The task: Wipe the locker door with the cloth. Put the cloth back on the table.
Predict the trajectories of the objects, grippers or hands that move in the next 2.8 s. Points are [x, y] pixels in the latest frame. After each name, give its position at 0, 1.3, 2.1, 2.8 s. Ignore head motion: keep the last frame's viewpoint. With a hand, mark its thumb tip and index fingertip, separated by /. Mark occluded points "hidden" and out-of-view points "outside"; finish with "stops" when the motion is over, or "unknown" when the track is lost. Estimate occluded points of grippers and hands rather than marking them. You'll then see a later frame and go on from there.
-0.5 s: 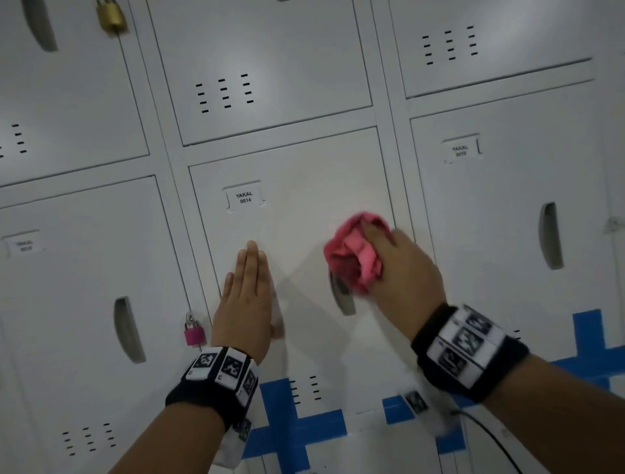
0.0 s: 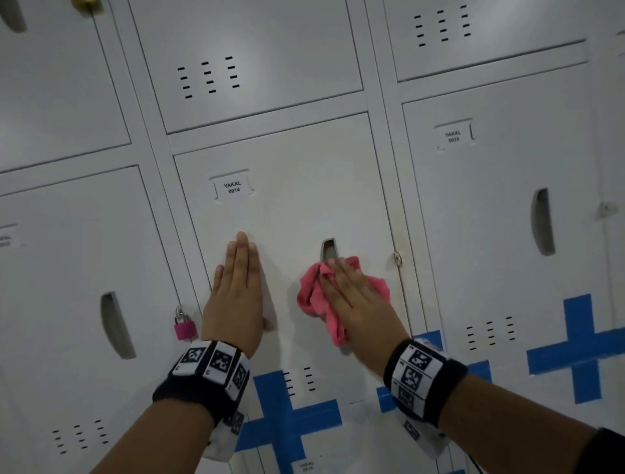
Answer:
pink cloth: [337, 295] [337, 325] outside outside
left hand: [272, 322]/[243, 245] [278, 349]/[262, 292] outside outside
right hand: [341, 325]/[326, 273] [334, 319]/[329, 323] outside outside

